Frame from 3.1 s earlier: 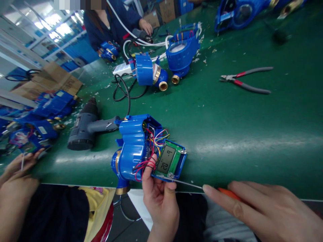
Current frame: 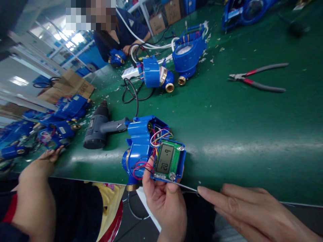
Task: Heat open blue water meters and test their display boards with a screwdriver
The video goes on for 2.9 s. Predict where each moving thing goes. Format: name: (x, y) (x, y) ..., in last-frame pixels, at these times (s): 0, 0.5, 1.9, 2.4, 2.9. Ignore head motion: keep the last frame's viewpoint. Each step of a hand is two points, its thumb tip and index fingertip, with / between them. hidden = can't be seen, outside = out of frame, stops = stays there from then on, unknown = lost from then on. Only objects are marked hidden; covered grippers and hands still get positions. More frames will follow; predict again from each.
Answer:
orange-handled screwdriver: (209, 196) (213, 207) (246, 142) (250, 152) (249, 160)
green LCD display board in blue tray: (169, 161) (169, 161) (189, 140) (189, 150) (188, 151)
left hand: (172, 178)/(147, 168) (172, 179)/(147, 165) (207, 156)/(170, 133) (210, 167)/(177, 134) (207, 166)/(176, 135)
right hand: (229, 203)/(196, 193) (212, 222)/(190, 197) (253, 151)/(223, 149) (255, 160)/(228, 158) (262, 166)/(226, 157)

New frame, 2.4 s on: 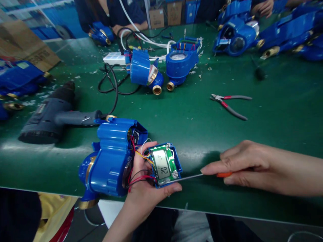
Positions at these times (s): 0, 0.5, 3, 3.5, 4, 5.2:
orange-handled screwdriver: (218, 174) (216, 182) (197, 209) (202, 200) (207, 191) hidden
green LCD display board in blue tray: (165, 164) (164, 166) (154, 168) (154, 172) (156, 174) (157, 183)
open blue water meter body: (111, 159) (111, 159) (108, 151) (108, 152) (110, 151) (111, 156)
left hand: (182, 184)/(156, 145) (179, 184)/(154, 147) (107, 159)/(134, 153) (115, 155)/(136, 152) (109, 168)/(140, 155) (171, 226)/(142, 160)
right hand: (222, 183)/(199, 176) (225, 189)/(198, 177) (215, 222)/(191, 205) unknown

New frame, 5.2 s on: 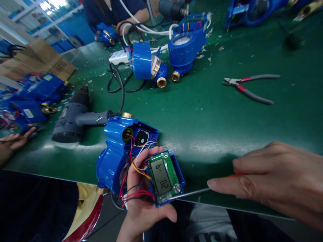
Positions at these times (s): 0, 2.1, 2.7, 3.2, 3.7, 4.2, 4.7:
orange-handled screwdriver: hidden (218, 192) (222, 196) (221, 195) (219, 195) (221, 198) (222, 200)
green LCD display board in blue tray: (165, 176) (159, 176) (161, 173) (162, 172) (161, 172) (161, 169) (161, 167)
left hand: (180, 218)/(148, 154) (171, 218)/(143, 172) (172, 211)/(143, 171) (167, 207)/(150, 169) (167, 207)/(146, 174) (166, 200)/(144, 173) (166, 197)/(142, 170)

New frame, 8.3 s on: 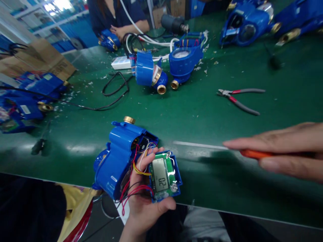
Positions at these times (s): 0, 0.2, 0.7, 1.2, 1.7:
orange-handled screwdriver: (242, 152) (215, 130) (216, 134) stops
left hand: (176, 210)/(151, 157) (174, 215)/(149, 157) (169, 206)/(138, 152) (155, 190)/(134, 156) (155, 187)/(135, 156)
right hand: (247, 155)/(219, 142) (223, 139)/(207, 129) (163, 199)/(157, 147) (160, 194)/(154, 151) (161, 198)/(156, 149)

